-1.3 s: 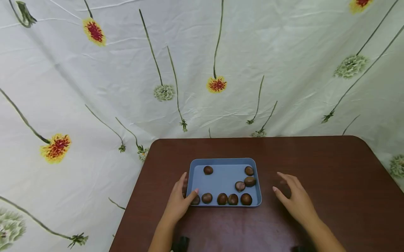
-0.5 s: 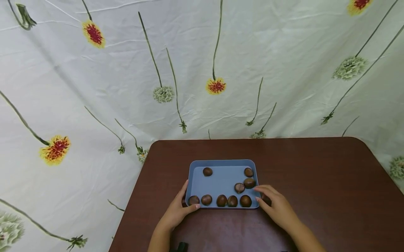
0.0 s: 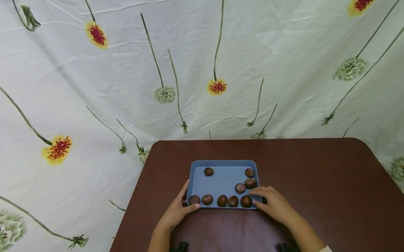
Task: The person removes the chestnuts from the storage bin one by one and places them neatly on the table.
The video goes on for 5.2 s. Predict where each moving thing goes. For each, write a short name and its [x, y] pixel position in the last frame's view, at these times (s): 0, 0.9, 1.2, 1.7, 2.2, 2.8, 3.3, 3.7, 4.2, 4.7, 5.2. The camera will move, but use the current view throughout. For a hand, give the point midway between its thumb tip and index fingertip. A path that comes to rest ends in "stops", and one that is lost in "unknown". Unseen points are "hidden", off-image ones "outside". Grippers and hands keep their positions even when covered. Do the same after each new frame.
brown chestnut: [246, 202] [246, 202] [246, 202] [246, 201] [253, 189] [270, 182] [273, 185] stops
right hand: [242, 197] [238, 200] [237, 200] [237, 198] [246, 188] [263, 180] [265, 184] [265, 184] [265, 183] [268, 181] [269, 178]

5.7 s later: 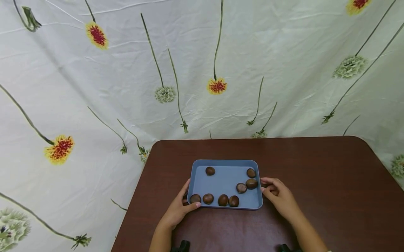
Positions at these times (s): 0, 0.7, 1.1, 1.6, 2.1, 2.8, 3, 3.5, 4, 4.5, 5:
brown chestnut: [252, 184] [252, 184] [252, 185] [251, 186] [255, 181] [275, 179] [281, 179] [287, 182] [286, 184] stops
right hand: [252, 183] [243, 184] [241, 184] [240, 185] [245, 181] [264, 177] [270, 177] [276, 180] [275, 183] [275, 183] [277, 180]

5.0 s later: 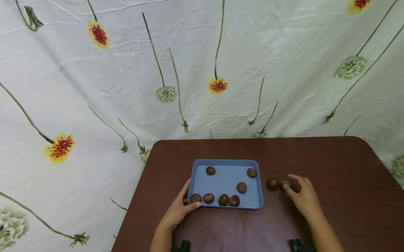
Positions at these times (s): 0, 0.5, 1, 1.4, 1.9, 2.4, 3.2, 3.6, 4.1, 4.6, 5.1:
brown chestnut: [242, 188] [242, 188] [242, 188] [242, 188] [242, 188] [242, 188] [241, 190] [244, 187] [256, 182] [280, 183] [302, 185]
right hand: [277, 180] [271, 175] [253, 180] [240, 183] [235, 184] [235, 187] [232, 191] [234, 187] [246, 182] [271, 182] [292, 184]

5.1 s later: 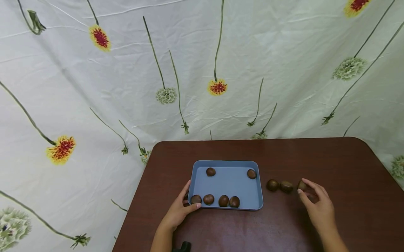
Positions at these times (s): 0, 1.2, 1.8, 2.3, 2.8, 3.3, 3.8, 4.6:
right hand: [291, 184] [289, 187] [289, 187] [296, 183] [291, 180] [270, 178] [252, 177] [242, 171]

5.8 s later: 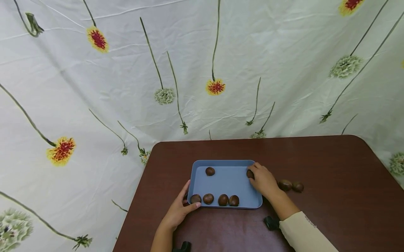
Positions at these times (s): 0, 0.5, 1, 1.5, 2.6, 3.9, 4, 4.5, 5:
brown chestnut: [251, 174] [251, 170] [255, 170] [273, 171] [309, 184] [309, 187] stops
right hand: [240, 174] [240, 169] [244, 169] [263, 170] [301, 181] [304, 180] [303, 180] [292, 179] [272, 185]

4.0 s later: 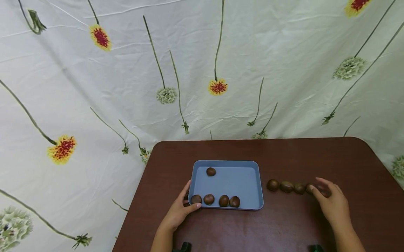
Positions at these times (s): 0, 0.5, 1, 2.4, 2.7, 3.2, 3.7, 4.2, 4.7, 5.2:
brown chestnut: [235, 202] [235, 202] [235, 202] [235, 202] [235, 201] [235, 201] [236, 197] [240, 192] [246, 188] [257, 188]
right hand: [305, 181] [294, 181] [274, 186] [227, 198] [224, 198] [224, 197] [226, 196] [230, 192] [235, 187] [248, 186]

